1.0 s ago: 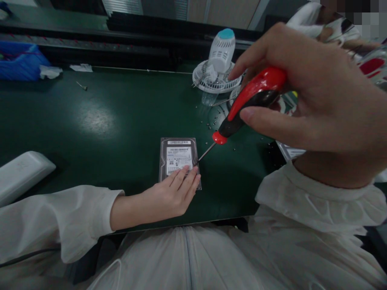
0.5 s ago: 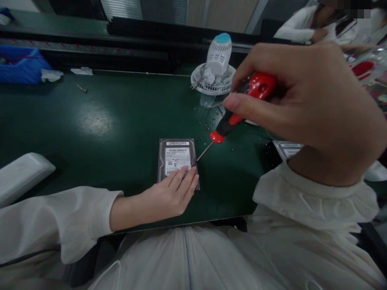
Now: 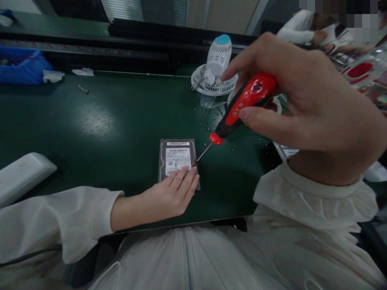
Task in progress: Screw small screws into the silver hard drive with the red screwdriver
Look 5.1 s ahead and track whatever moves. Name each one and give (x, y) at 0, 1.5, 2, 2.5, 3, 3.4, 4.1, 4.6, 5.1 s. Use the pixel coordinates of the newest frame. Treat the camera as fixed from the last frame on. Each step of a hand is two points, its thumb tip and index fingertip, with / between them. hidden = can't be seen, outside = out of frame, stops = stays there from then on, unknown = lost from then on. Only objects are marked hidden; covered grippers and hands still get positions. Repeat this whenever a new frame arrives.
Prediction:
right hand: (237, 107)/(221, 84) (233, 112)/(227, 80) (237, 114)/(229, 89) (240, 113)/(228, 87) (233, 104)/(226, 87) (231, 105)/(227, 80) (226, 112)/(220, 70) (230, 110)/(220, 89) (236, 117)/(222, 93)

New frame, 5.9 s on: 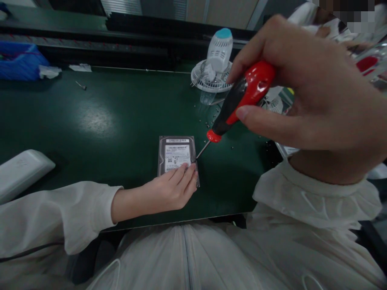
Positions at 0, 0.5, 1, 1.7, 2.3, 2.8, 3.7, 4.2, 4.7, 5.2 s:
right hand: (234, 109)/(224, 87) (234, 105)/(220, 77) (232, 104)/(216, 82) (228, 100)/(216, 83) (235, 97)/(209, 78) (232, 94)/(209, 83) (233, 113)/(217, 82) (231, 95)/(216, 83) (226, 94)/(217, 94) (227, 106)/(208, 66)

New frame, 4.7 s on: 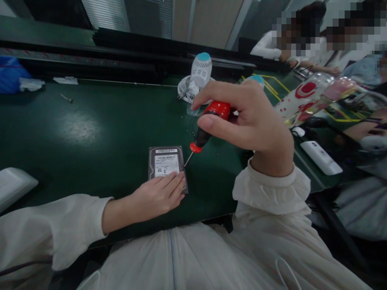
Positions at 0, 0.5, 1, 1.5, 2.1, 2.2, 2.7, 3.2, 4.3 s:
right hand: (199, 121)/(194, 116) (202, 127)/(187, 94) (205, 128)/(190, 100) (202, 126)/(199, 104) (201, 129)/(201, 112) (200, 123)/(204, 111) (203, 128)/(205, 116) (204, 129)/(193, 109) (202, 125)/(202, 110)

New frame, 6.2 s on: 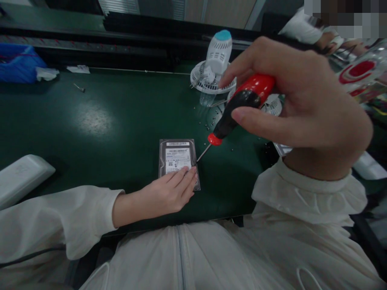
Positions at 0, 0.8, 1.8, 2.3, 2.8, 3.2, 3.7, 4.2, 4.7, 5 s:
right hand: (230, 113)/(219, 93) (233, 107)/(216, 87) (228, 113)/(226, 95) (231, 113)/(213, 89) (230, 95)/(210, 84) (227, 100)/(212, 79) (223, 105)/(221, 91) (229, 110)/(228, 92) (226, 118)/(224, 96) (227, 112)/(222, 95)

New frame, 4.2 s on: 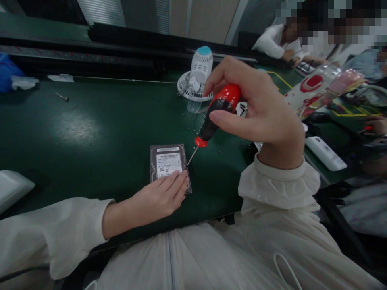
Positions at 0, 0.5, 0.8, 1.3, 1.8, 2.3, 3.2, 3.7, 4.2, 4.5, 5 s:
right hand: (209, 118)/(208, 102) (207, 124)/(205, 106) (208, 120)/(203, 105) (209, 115)/(201, 103) (203, 113)/(201, 102) (208, 119)/(194, 99) (209, 109)/(191, 92) (207, 118)/(206, 106) (204, 116)/(206, 106) (206, 117)/(198, 101) (207, 113)/(195, 95)

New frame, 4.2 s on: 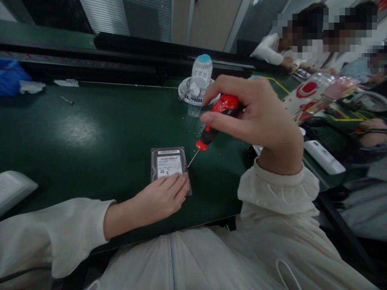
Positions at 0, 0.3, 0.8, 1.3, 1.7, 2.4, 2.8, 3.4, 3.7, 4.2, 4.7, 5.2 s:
red and black screwdriver: (213, 125) (212, 125) (213, 124) (212, 125) (213, 125) (213, 126) (213, 125) (218, 123) (222, 114) (208, 168) (199, 174) (200, 174)
left hand: (185, 194)/(188, 181) (185, 194)/(188, 180) (185, 194)/(189, 180) (184, 194)/(188, 180) (184, 195)/(188, 181) (184, 195)/(189, 181) (184, 194)/(188, 180) (184, 194)/(188, 180) (185, 195)/(189, 181) (186, 194)/(188, 174) (185, 192)/(188, 171) (186, 191)/(187, 171)
right hand: (203, 121)/(205, 111) (205, 121)/(197, 106) (206, 118)/(195, 100) (209, 118)/(190, 94) (206, 109)/(194, 101) (210, 111)/(194, 98) (204, 116)/(195, 97) (211, 110)/(200, 98) (216, 109)/(214, 95) (204, 176)/(207, 166) (198, 193)/(200, 174) (214, 157)/(218, 149)

